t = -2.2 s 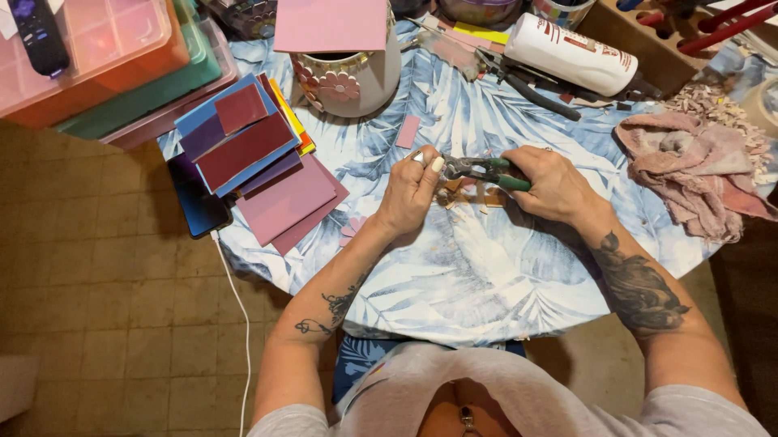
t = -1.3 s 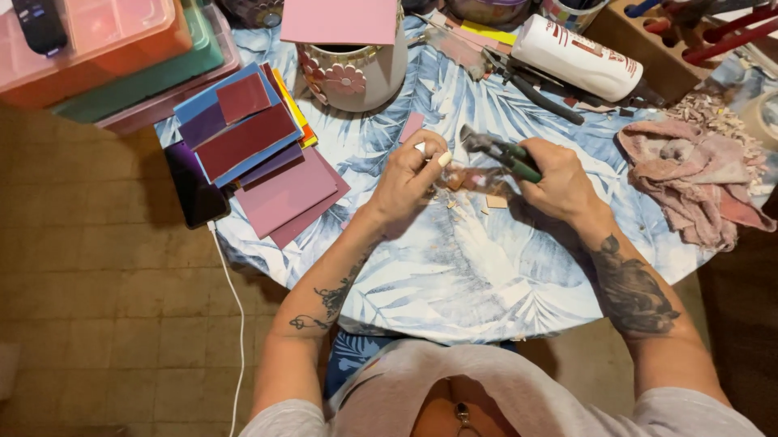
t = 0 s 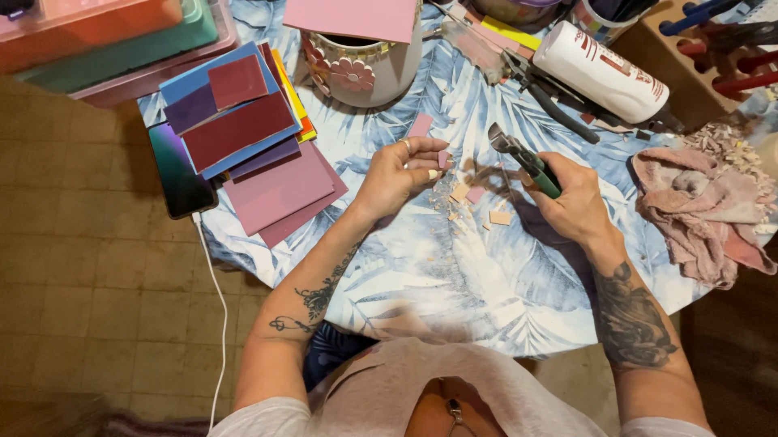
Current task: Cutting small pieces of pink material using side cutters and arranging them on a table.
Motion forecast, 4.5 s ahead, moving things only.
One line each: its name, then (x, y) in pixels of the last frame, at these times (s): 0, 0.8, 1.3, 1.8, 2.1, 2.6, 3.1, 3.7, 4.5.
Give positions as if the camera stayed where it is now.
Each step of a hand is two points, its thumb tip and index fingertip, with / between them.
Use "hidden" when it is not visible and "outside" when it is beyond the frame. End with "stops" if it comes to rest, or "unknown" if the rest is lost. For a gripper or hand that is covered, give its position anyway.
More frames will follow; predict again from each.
green-handled side cutters: (523, 159) (502, 197) (516, 196) (513, 191) (501, 178) (489, 184) (489, 187) stops
small pink tile piece: (442, 159) (475, 179) (490, 191) hidden hidden hidden hidden hidden hidden
left hand: (436, 177)/(445, 145) (476, 216)/(483, 189) (487, 200)/(496, 214) (475, 191)/(467, 212) (444, 161)/(442, 188) (452, 170)/(446, 187) (450, 175)/(447, 192) (453, 181)/(450, 195) (453, 186)/(451, 197)
right hand: (523, 180)/(529, 164) (488, 214)/(494, 190) (490, 209)/(506, 182) (496, 211)/(507, 180) (510, 201)/(515, 174) (508, 211)/(510, 178) (510, 206)/(514, 193) (509, 213)/(508, 186) (511, 213)/(511, 189)

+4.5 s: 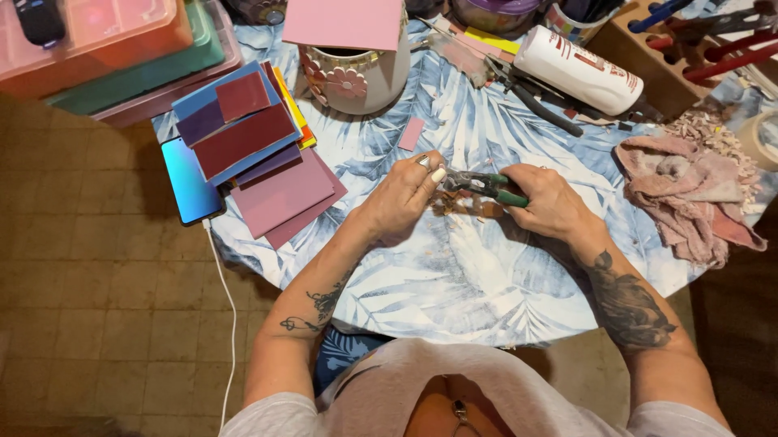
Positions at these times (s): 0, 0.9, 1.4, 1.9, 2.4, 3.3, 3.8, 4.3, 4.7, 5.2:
green-handled side cutters: (481, 185) (483, 189) (482, 191) (519, 148) (544, 157) stops
small pink tile piece: hidden hidden hidden (456, 185) (474, 196) (360, 252) (358, 254) (344, 251) (339, 249) (338, 245)
left hand: (440, 171)/(439, 183) (442, 176)/(441, 186) (443, 180)/(442, 190) (450, 181)/(452, 195) (471, 192)/(475, 210) (320, 274)/(316, 259) (329, 264)/(319, 252) (328, 257)/(320, 248) stops
right hand: (502, 202)/(500, 179) (505, 205)/(499, 178) (503, 203)/(504, 187) (527, 178)/(544, 137) (504, 199)/(520, 163) (367, 263)/(368, 247) (363, 265)/(369, 249) (345, 257)/(352, 247) (342, 255)/(348, 239) (341, 250)/(345, 234)

